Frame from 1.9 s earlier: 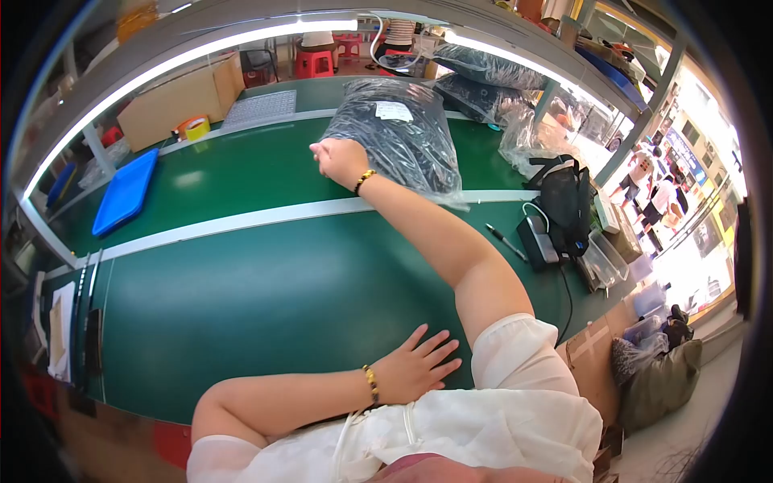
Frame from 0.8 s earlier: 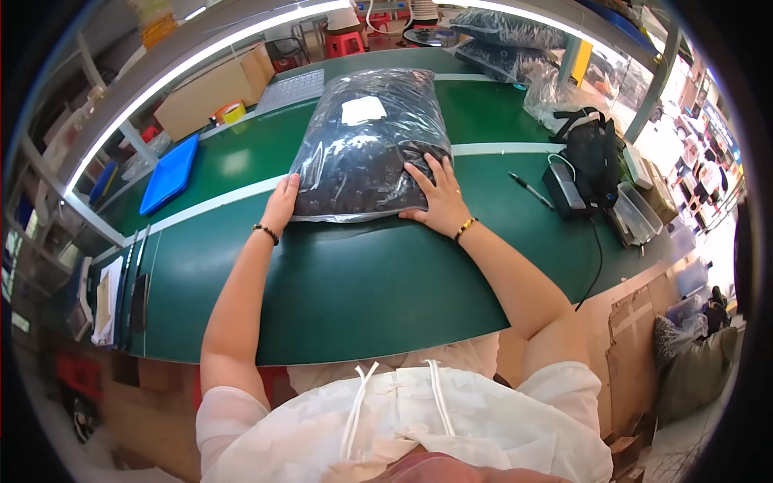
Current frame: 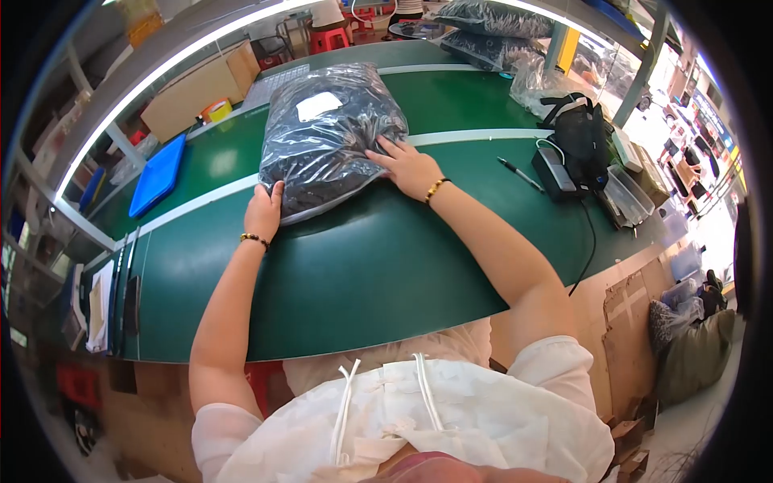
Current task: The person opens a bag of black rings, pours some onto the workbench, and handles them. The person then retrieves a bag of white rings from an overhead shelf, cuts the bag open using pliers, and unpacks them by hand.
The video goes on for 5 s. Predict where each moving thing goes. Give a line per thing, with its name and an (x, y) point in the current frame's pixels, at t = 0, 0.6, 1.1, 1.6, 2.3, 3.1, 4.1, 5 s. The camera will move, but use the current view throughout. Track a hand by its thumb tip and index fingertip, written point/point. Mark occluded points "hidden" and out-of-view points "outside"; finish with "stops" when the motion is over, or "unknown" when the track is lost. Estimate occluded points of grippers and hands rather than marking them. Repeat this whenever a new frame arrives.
clear plastic bag of black rings: (329, 140) (337, 119) (351, 133) (355, 132) (334, 136) (336, 136) (352, 134) (348, 133)
left hand: (280, 181)/(265, 191) (304, 142)/(286, 148) (274, 191)/(261, 184) (345, 216)/(349, 201) (336, 203)/(341, 200) (344, 201)/(343, 190) (337, 194)/(332, 190) (339, 203)/(340, 200)
right hand: (382, 177)/(368, 152) (394, 148)/(390, 128) (385, 176)/(386, 170) (365, 187)/(357, 180) (366, 185)/(367, 180) (358, 187)/(367, 183) (352, 188)/(356, 188) (350, 188)/(353, 184)

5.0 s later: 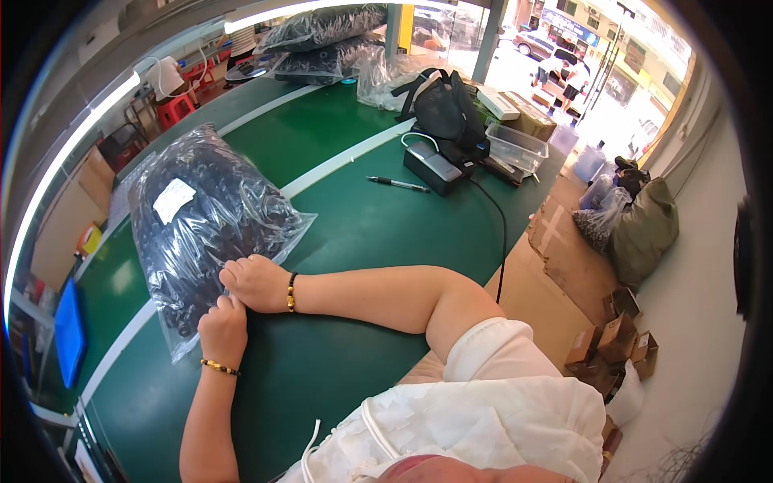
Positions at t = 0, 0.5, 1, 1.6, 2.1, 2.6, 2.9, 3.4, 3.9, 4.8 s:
clear plastic bag of black rings: (205, 229) (204, 233) (188, 230) (189, 231) (195, 227) (205, 215) (203, 217) (204, 218) (203, 221) (213, 218)
left hand: (230, 307)/(230, 303) (240, 312)/(239, 310) (244, 316)/(240, 310) (241, 304)/(229, 304) (189, 301)/(181, 274) (181, 285)/(158, 271) (163, 281)/(130, 278) (167, 281)/(135, 281) (175, 317)/(154, 267) (196, 306)/(178, 266)
right hand: (233, 289)/(234, 283) (237, 281)/(236, 277) (241, 241)/(231, 240) (232, 250)/(224, 247) (251, 254)/(220, 239) (264, 272)/(217, 257) (262, 264)/(224, 244) (251, 262)/(218, 234) (248, 220)/(231, 183) (243, 302)/(223, 267)

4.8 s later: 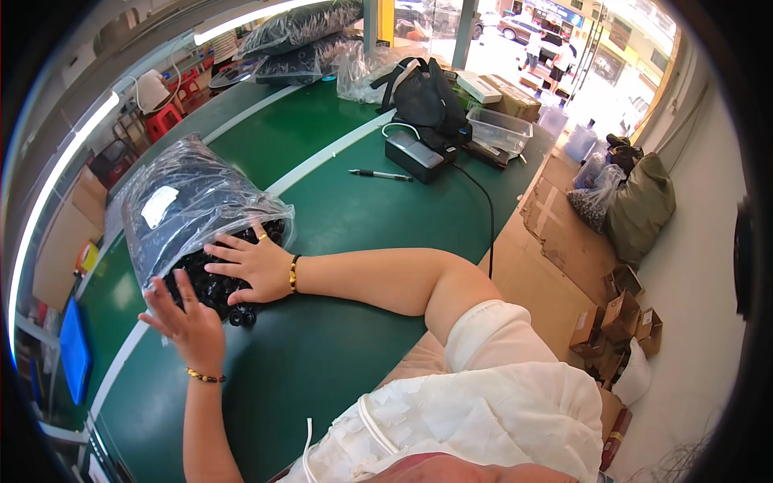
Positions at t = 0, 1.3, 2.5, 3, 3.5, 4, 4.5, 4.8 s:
clear plastic bag of black rings: (199, 223) (200, 241) stops
small black ring: hidden (227, 325) (254, 347) (252, 348) (266, 349) (252, 346) (240, 342) (239, 341)
small black ring: hidden (242, 320) (264, 335) (264, 335) (264, 333) (263, 338) (250, 328) (245, 320)
left hand: (187, 309)/(166, 271) (251, 356)/(231, 326) (261, 358)/(248, 335) (261, 360)/(229, 322) (254, 358)/(241, 329) (284, 372)/(276, 358) (239, 347)/(245, 338) (238, 346)/(240, 337)
right hand: (233, 302)/(211, 269) (275, 311)/(269, 294) (274, 341)/(264, 327) (274, 340)/(260, 327) (277, 338)/(259, 333) (278, 337)/(255, 331) (265, 331)/(246, 319) (258, 316)/(237, 301)

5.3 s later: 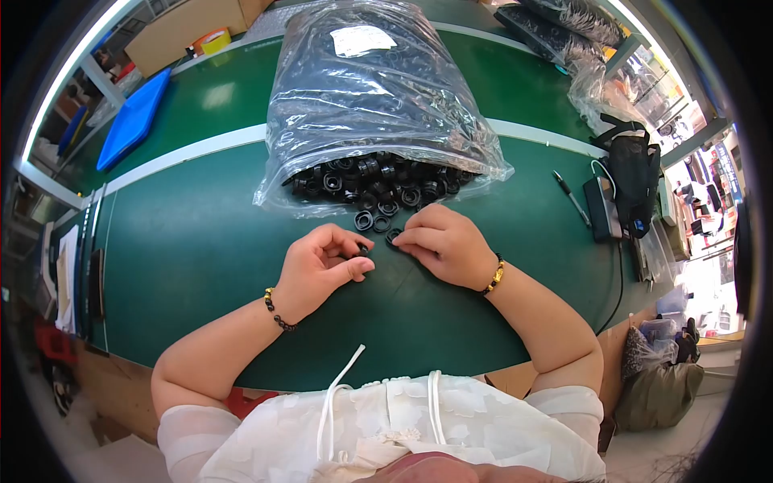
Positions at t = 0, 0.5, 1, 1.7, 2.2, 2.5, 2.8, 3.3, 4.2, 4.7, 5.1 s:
small black ring: (362, 250) (372, 273) (382, 277) (354, 257) (359, 270) (363, 278) hidden hidden (365, 267) (366, 285) (382, 275)
left hand: (362, 263)/(355, 252) (378, 292)/(376, 252) (380, 294)/(387, 267) (358, 253)/(368, 218) (362, 267)/(373, 256) (359, 263)/(362, 247) (374, 293)/(375, 267) (370, 273)/(370, 264) (371, 275)/(358, 268) (378, 299)/(366, 287) (370, 281)/(369, 271)
right hand: (408, 251)/(402, 242) (399, 287)/(383, 279) (400, 289)/(389, 281) (398, 279)/(379, 261) (404, 260)/(393, 249) (406, 253)/(395, 236) (407, 255)/(397, 233) (402, 265)/(393, 254) (400, 283)/(392, 267) (403, 278)/(397, 268) (402, 309)/(391, 279)

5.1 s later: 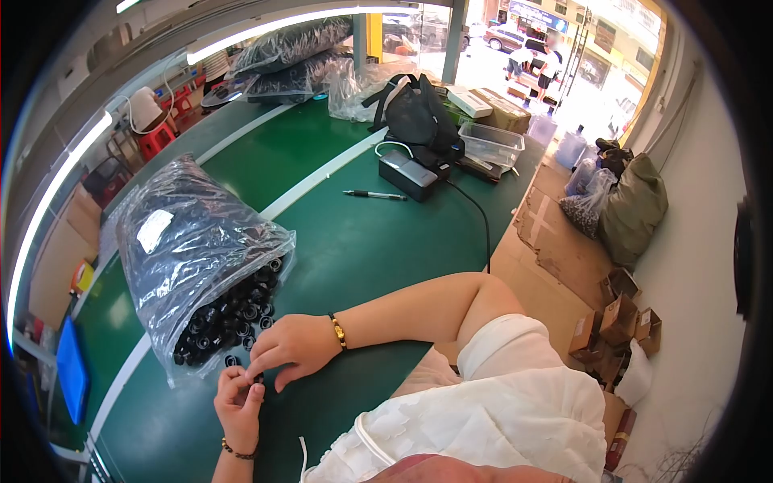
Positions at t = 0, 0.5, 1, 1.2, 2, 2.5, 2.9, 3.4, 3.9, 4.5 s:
left hand: (261, 386)/(255, 380) (261, 390)/(256, 379) (266, 392)/(256, 384) (266, 391)/(257, 385) (233, 412)/(216, 361) (243, 420)/(226, 363) (246, 407)/(227, 370) (265, 386)/(253, 367) (269, 386)/(261, 371) (268, 385)/(261, 371)
right hand: (285, 389)/(256, 377) (278, 394)/(252, 381) (277, 396)/(248, 378) (276, 392)/(250, 379) (270, 380)/(252, 361) (270, 388)/(262, 376) (266, 375)/(260, 364) (280, 390)/(264, 382) (323, 438)/(295, 441) (500, 426)/outside

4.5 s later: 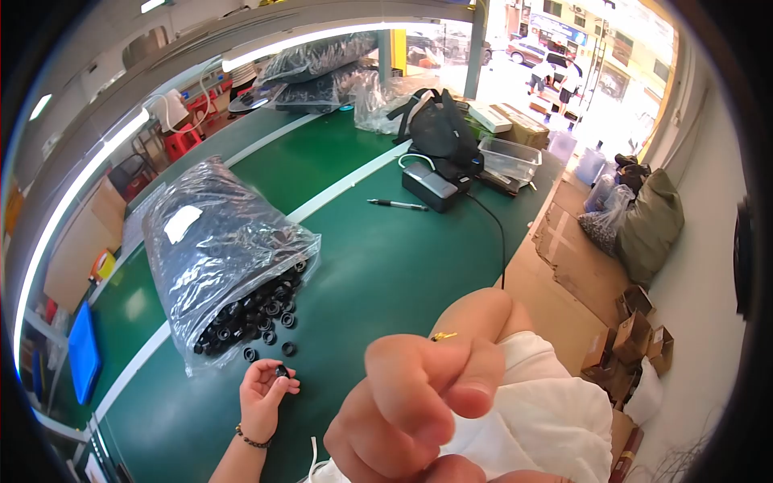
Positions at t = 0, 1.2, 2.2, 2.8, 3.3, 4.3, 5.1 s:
right hand: (496, 386)/(417, 436) (526, 412)/(465, 417) (536, 413)/(475, 419) (246, 332)/(260, 344) (282, 357)/(292, 360) (300, 373)/(298, 370) (301, 374)/(298, 371)

